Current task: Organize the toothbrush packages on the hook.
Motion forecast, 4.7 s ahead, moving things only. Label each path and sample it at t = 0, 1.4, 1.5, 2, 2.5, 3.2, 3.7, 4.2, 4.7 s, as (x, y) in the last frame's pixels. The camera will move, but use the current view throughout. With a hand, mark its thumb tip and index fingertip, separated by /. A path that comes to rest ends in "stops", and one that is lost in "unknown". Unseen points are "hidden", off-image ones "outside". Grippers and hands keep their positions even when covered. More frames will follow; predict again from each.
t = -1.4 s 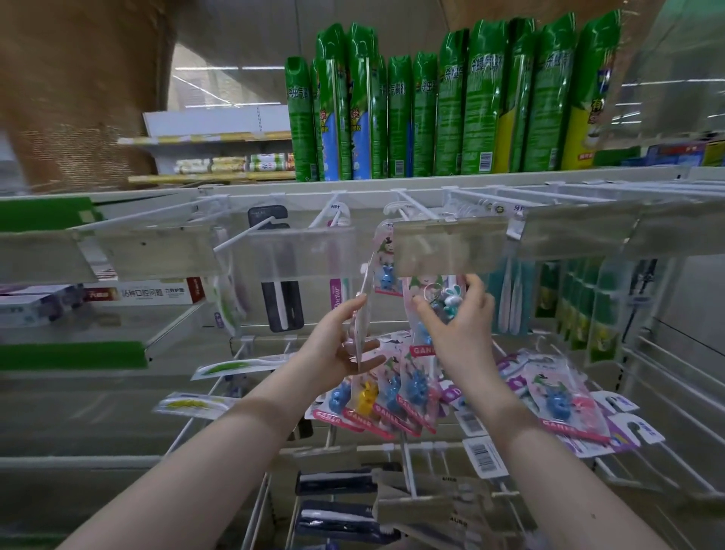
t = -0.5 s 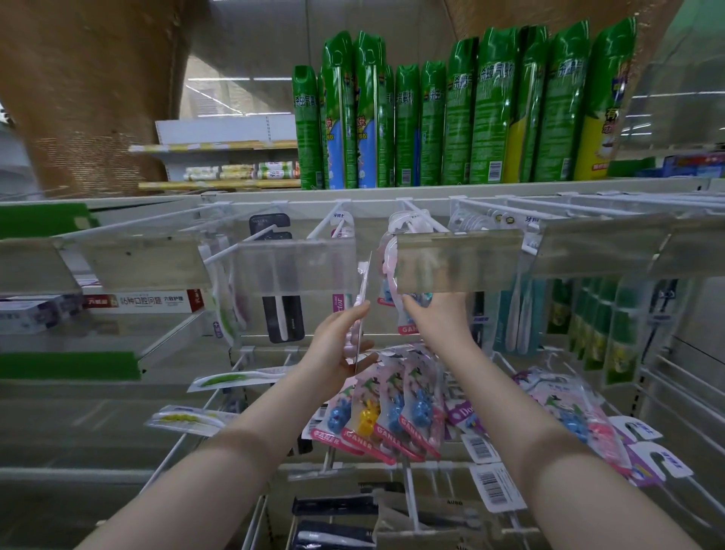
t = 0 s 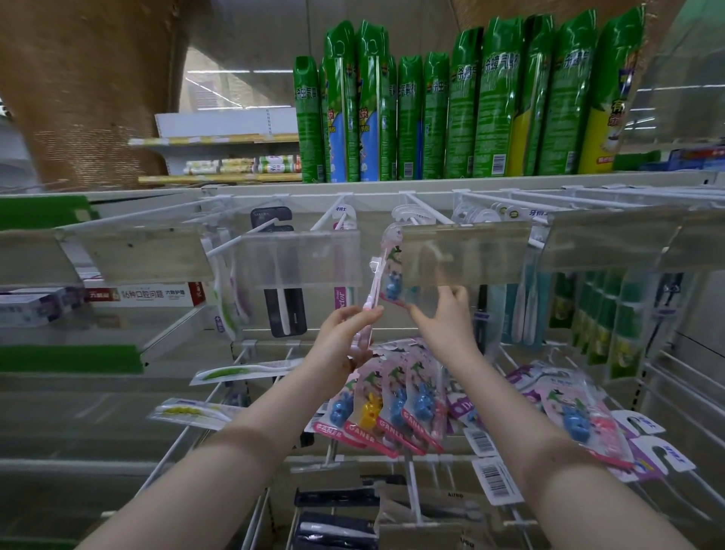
pink toothbrush pack with white bunny: (369, 304) (435, 322) (436, 316) (426, 297) (413, 285) (408, 283) stops
pink toothbrush pack with blue bunny: (578, 417) (578, 417) (578, 417) (578, 417) (578, 417) (578, 417) (578, 417) (578, 417) (587, 405)
pink toothbrush pack with blue bunny: (426, 397) (426, 397) (426, 397) (426, 397) (426, 397) (426, 397) (426, 397) (426, 397) (445, 376)
left hand: (385, 310)/(370, 310) (376, 327)/(383, 324) (372, 326)/(380, 322) (359, 323)/(367, 317) (361, 313)/(368, 309) (353, 318)/(362, 314) (389, 359)/(391, 353) (454, 388)/(430, 354) (440, 397)/(420, 363)
right hand: (406, 302)/(426, 280) (441, 337)/(464, 303) (445, 331)/(467, 295) (437, 311)/(458, 277) (425, 302)/(437, 281) (416, 308)/(443, 277) (446, 355)/(469, 321) (527, 388)/(556, 360) (540, 416)/(574, 396)

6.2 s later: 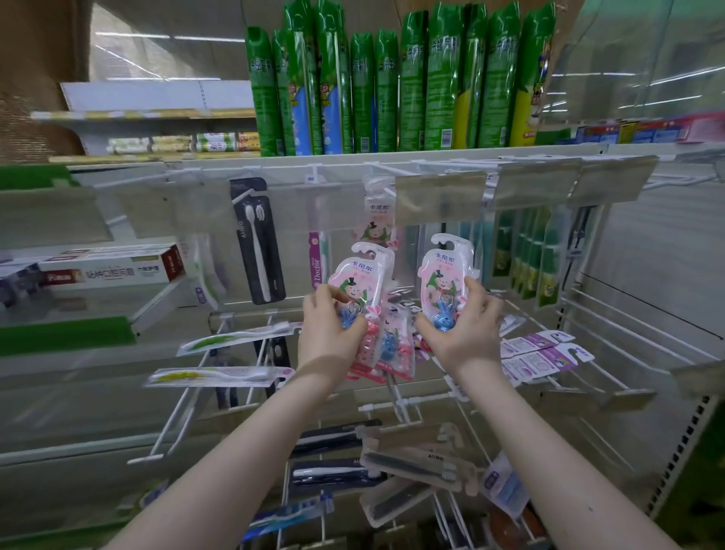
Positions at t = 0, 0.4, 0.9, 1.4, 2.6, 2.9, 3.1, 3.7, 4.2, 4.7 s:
pink toothbrush pack with blue bunny: (446, 289) (412, 284) (447, 250) (472, 226) (415, 218) (407, 215) stops
pink toothbrush pack with blue bunny: (360, 297) (333, 299) (344, 277) (349, 269) (330, 273) (331, 275) (330, 278) (346, 287) (385, 288) (421, 267)
left hand: (361, 313)/(348, 299) (345, 303)/(327, 294) (343, 280)/(330, 278) (349, 271)/(334, 271) (331, 274)/(320, 274) (333, 278)/(321, 278) (333, 281)/(318, 281) (332, 293)/(329, 290) (377, 295)/(360, 284) (380, 271)/(366, 265)
right hand: (414, 315)/(464, 277) (396, 313)/(444, 265) (399, 299)/(455, 243) (401, 277)/(448, 226) (375, 275)/(412, 240) (379, 282)/(422, 236) (376, 281)/(408, 244) (349, 305)/(360, 273) (388, 304)/(397, 276) (428, 272)/(438, 244)

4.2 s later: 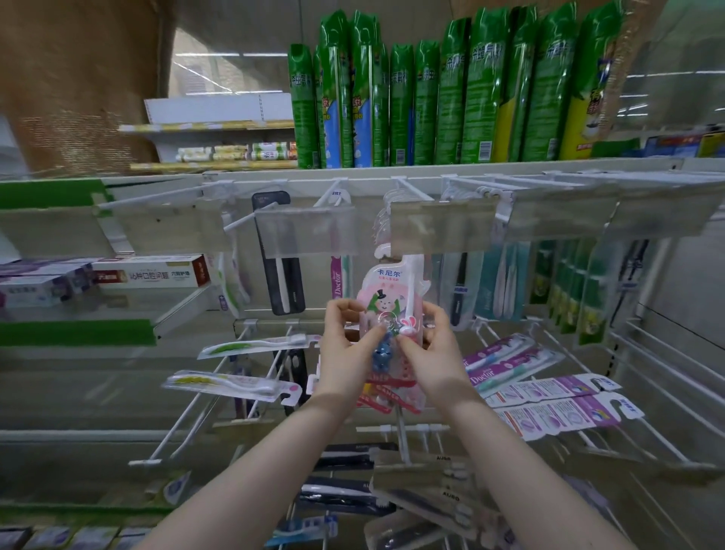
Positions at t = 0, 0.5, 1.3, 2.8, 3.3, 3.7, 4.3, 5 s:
pink toothbrush pack with blue bunny: (391, 314) (434, 294) (414, 274) (402, 273) stops
purple Doctor pack with mint toothbrush: hidden hidden hidden (516, 358) (525, 361) (527, 364) (518, 360) (479, 352)
purple Doctor toothbrush pack: hidden hidden hidden hidden (531, 392) (528, 389) (543, 377) (513, 372)
left hand: (383, 320)/(366, 308) (389, 295)/(375, 288) (369, 291)/(358, 285) (498, 365)/(490, 342) (513, 378)/(493, 357) (513, 380)/(496, 358) (515, 366)/(498, 362) (492, 389)/(476, 347)
right hand: (396, 331)/(408, 301) (443, 299)/(457, 269) (421, 281)/(433, 253) (503, 371)/(515, 347) (505, 395)/(532, 376) (503, 400)/(533, 378) (507, 393)/(542, 365) (469, 383)/(498, 362)

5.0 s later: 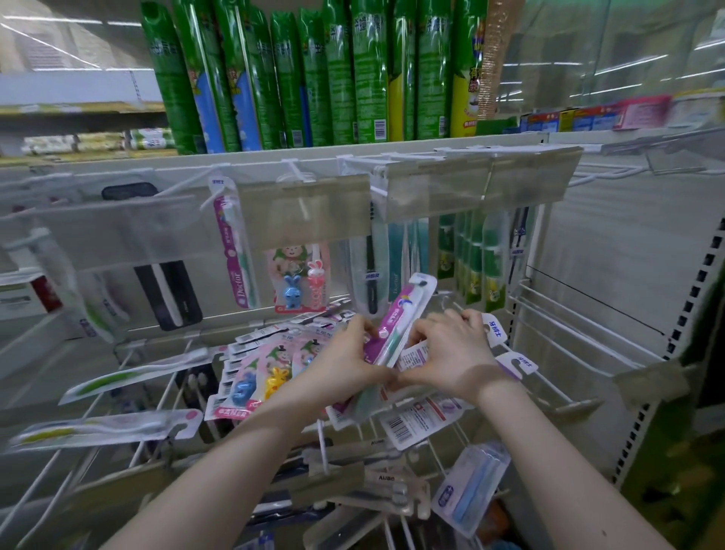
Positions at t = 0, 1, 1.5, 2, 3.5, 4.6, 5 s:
purple Doctor pack with mint toothbrush: (387, 340) (204, 358) (159, 380) (170, 378) (147, 348) (153, 329) (157, 336)
purple Doctor toothbrush pack: (421, 354) (248, 327) (209, 365) (194, 385) (202, 321) (198, 283) (189, 276)
left hand: (403, 375)/(384, 334) (240, 405)/(225, 366) (208, 423)/(199, 392) (209, 418)/(195, 386) (181, 345)/(187, 337) (187, 326)/(189, 315) (186, 331)/(190, 321)
right hand: (381, 373)/(407, 346) (229, 360)/(264, 314) (234, 350)/(211, 368) (191, 356)/(192, 367) (207, 308)/(234, 273) (219, 304)/(241, 288) (220, 311)/(249, 284)

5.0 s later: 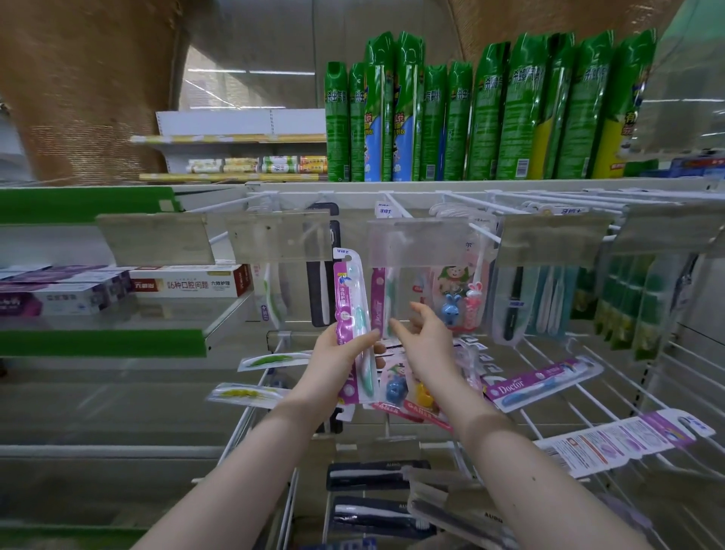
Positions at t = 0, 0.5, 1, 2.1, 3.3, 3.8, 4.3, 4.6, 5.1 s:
purple Doctor pack with mint toothbrush: (355, 327) (364, 332) (384, 338) (398, 318) (384, 277) stops
purple Doctor pack with green toothbrush: (620, 443) (620, 443) (620, 443) (620, 443) (620, 443) (620, 443) (620, 443) (645, 446) (651, 418)
left hand: (378, 326)/(374, 319) (365, 336)/(377, 329) (386, 354)/(392, 345) (375, 322)/(372, 319) (379, 333)/(376, 331) (423, 364)/(415, 358) (538, 378)/(531, 367) (564, 395)/(557, 380) (556, 371)/(562, 390)
right hand: (392, 314)/(410, 295) (373, 334)/(373, 322) (383, 367)/(393, 339) (401, 334)/(413, 301) (400, 336)/(421, 305) (447, 367)/(463, 341) (551, 394)/(550, 372) (561, 436)/(547, 403) (565, 398)/(555, 387)

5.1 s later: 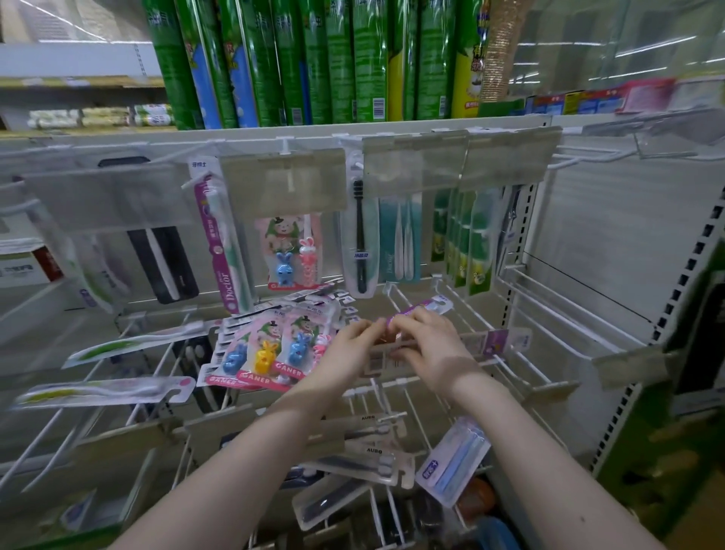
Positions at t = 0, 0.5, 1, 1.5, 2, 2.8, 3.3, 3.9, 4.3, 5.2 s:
purple Doctor pack with green toothbrush: (447, 350) (359, 322) (268, 335) (231, 344) (222, 339) (190, 330) (167, 307) (189, 271) (195, 258) (198, 257)
pink toothbrush pack with blue bunny: (306, 339) (305, 343) (305, 348) (304, 352) (306, 342) (330, 335) (335, 290) (325, 249) (306, 244) (300, 248)
left hand: (383, 318)/(391, 334) (313, 340)/(330, 343) (224, 358)/(234, 345) (184, 347)/(186, 353) (185, 340)/(192, 351) (160, 341)/(169, 354) (157, 335)/(161, 333) (178, 299)/(184, 299) (187, 286)/(192, 287) (188, 289)/(192, 289)
right hand: (392, 343)/(385, 334) (320, 349)/(318, 341) (305, 333)/(302, 290) (293, 337)/(341, 316) (284, 341)/(304, 350) (314, 339)/(354, 333) (308, 318)/(367, 279) (298, 272)/(349, 230) (286, 273)/(321, 220) (282, 289)/(297, 233)

